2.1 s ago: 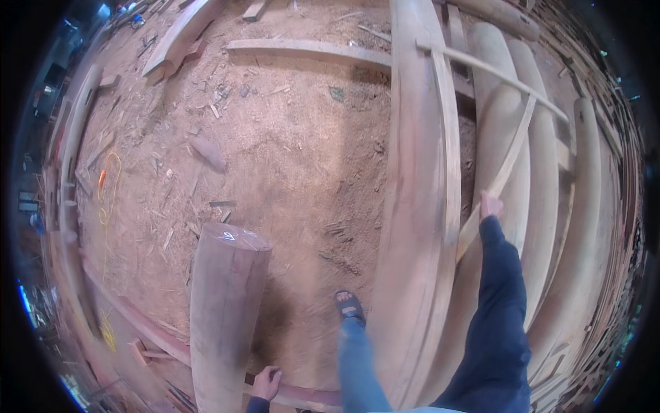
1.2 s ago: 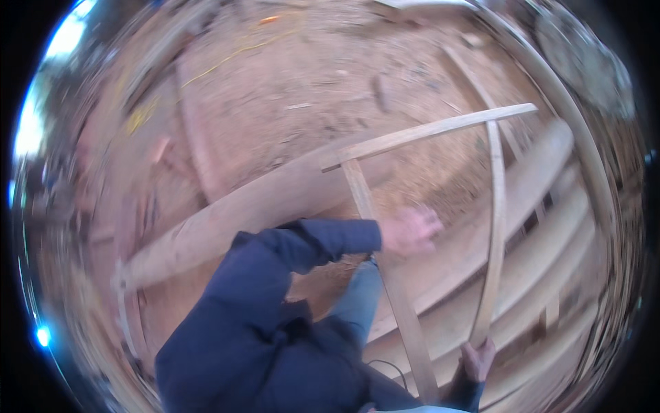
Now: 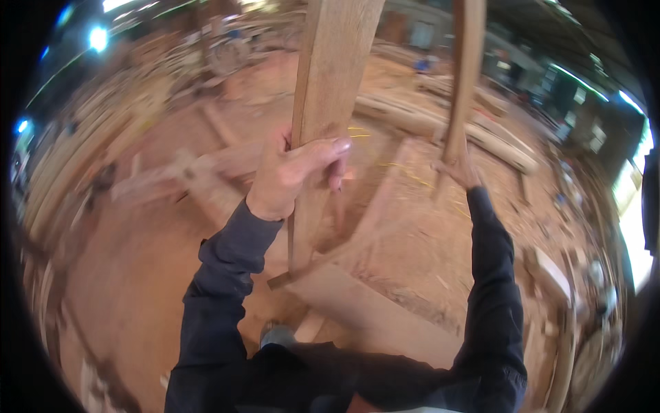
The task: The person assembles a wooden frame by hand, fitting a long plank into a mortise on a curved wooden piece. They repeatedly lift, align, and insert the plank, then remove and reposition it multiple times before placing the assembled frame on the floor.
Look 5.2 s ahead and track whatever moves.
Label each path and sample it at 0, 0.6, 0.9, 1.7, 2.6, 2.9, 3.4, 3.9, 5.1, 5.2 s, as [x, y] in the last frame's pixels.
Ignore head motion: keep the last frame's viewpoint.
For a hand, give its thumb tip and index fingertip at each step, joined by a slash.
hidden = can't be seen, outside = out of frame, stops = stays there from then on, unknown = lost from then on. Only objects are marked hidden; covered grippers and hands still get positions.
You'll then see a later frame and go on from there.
triangular wooden frame: [332, 67] [150, 151] [165, 153] [207, 171] [237, 186] [231, 173] [227, 160] [220, 169] [209, 169] [209, 169]
left hand: [343, 147]/[345, 146] [146, 153]/[154, 161] [162, 163]/[163, 170] [180, 178]/[179, 183] [239, 156]/[240, 153] [219, 162]/[221, 165] [193, 176]/[191, 176] [204, 180]/[201, 178] [191, 182]/[197, 175] [191, 183]/[196, 176]
right hand: [437, 172]/[454, 145] [244, 199]/[253, 193] [224, 198]/[232, 193] [205, 192]/[212, 193] [207, 198]/[219, 202] [213, 184]/[220, 187] [237, 196]/[242, 199] [249, 196]/[258, 198] [227, 213]/[233, 203] [227, 213]/[233, 203]

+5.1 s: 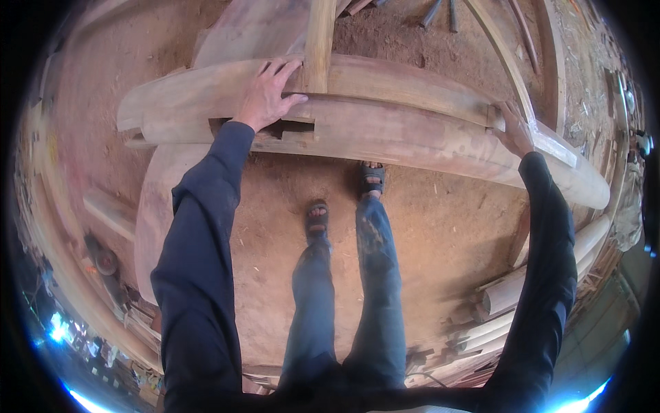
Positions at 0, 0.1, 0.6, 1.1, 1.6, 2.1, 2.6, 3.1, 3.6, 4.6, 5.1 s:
triangular wooden frame: [322, 19] [323, 18] [328, 6] outside outside outside outside outside outside [332, 23] [333, 4]
right hand: [493, 130]/[493, 100] [494, 131]/[496, 102] [497, 130]/[499, 102] [499, 135]/[501, 111] [496, 135]/[499, 111] [498, 135]/[498, 111] [501, 136]/[500, 111] [500, 136]/[500, 112] [500, 137]/[500, 112] [498, 131]/[500, 107] [489, 131]/[496, 110]

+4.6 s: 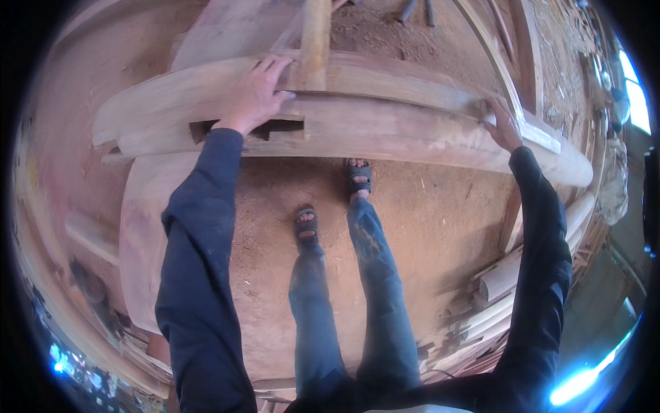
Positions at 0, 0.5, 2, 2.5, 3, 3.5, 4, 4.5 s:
triangular wooden frame: [318, 21] [320, 0] outside outside outside outside outside [328, 12]
left hand: [288, 92]/[289, 60] [273, 94]/[279, 59] [295, 99]/[295, 65] [294, 100]/[296, 65] [292, 98]/[296, 62] [301, 103]/[299, 64] [303, 104]/[298, 63] [296, 97]/[293, 61]

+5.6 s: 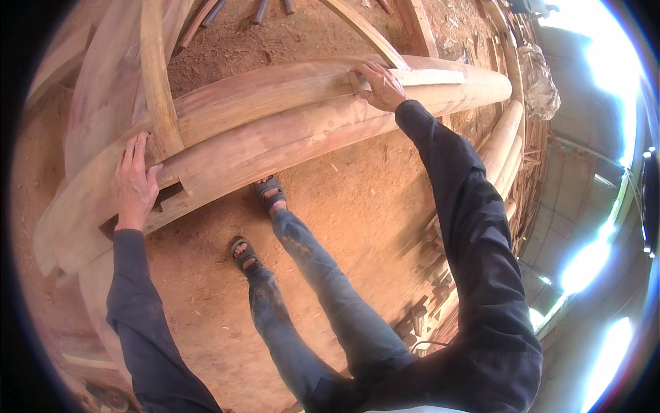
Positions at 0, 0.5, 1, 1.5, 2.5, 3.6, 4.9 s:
triangular wooden frame: [154, 62] [154, 59] [156, 72] [160, 73] [165, 37] [164, 29] [149, 7]
left hand: [149, 166]/[143, 132] [152, 166]/[146, 133] [156, 165]/[146, 133] [159, 163]/[149, 133] [173, 160]/[155, 129] [181, 148]/[157, 133] [172, 110]/[134, 126]
right hand: [360, 92]/[353, 70] [363, 92]/[355, 71] [363, 93]/[356, 69] [367, 92]/[359, 69] [375, 90]/[362, 67] [369, 95]/[359, 71] [327, 60]/[355, 40]

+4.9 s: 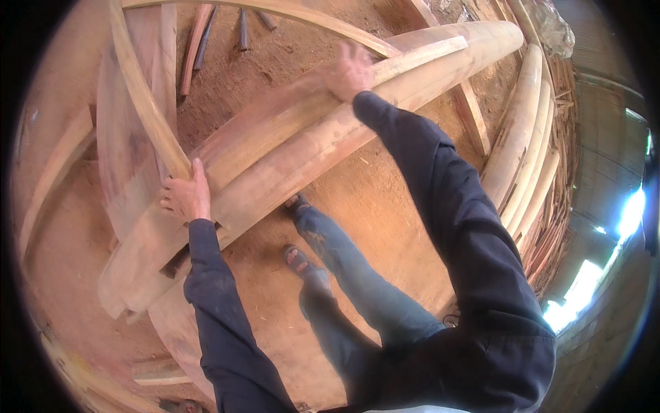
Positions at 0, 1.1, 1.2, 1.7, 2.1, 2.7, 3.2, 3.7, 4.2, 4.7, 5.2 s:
triangular wooden frame: [137, 85] [145, 90] [142, 93] [151, 81] [154, 73] [159, 68] [162, 86] [162, 83] [174, 72] [153, 109] [149, 108]
left hand: [196, 162]/[168, 182] [197, 170]/[177, 183] [196, 170]/[176, 183] [207, 161]/[191, 173] [207, 157]/[191, 169] [209, 157]/[190, 167] [206, 163]/[188, 174] [207, 162]/[191, 173] [208, 154]/[189, 167] [196, 161]/[174, 175] [196, 161]/[173, 172]
right hand: [321, 71]/[341, 42] [367, 56]/[385, 50] [365, 54]/[384, 49] [382, 50]/[395, 50] [377, 46]/[393, 46] [385, 47]/[399, 45] [377, 47]/[393, 47] [377, 47]/[395, 49] [395, 53]/[407, 41] [376, 87]/[372, 62] [376, 85]/[370, 61]

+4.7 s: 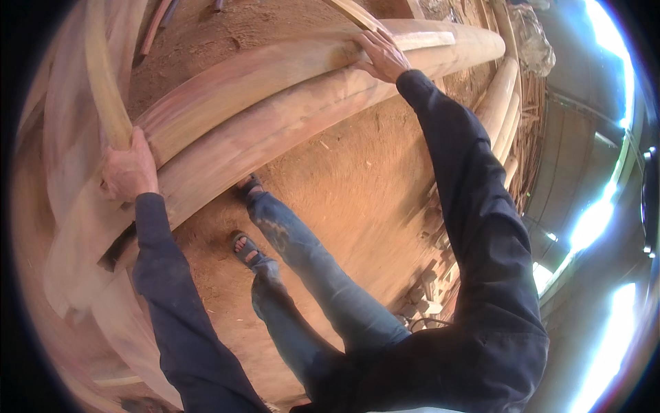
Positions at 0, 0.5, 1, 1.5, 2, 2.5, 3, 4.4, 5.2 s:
triangular wooden frame: [99, 62] [95, 60] [116, 80] [116, 46] [123, 41] [84, 40] hidden hidden [97, 27]
left hand: [137, 128]/[112, 146] [137, 129]/[111, 142] [127, 131]/[125, 144] [157, 136]/[129, 146] [157, 136]/[128, 143] [149, 137]/[130, 136] [115, 139]/[117, 130] unknown
right hand: [350, 63]/[352, 35] [351, 61]/[350, 34] [394, 38]/[391, 50] [376, 33]/[375, 46] [369, 44]/[374, 53] [512, 8]/[495, 4] unknown

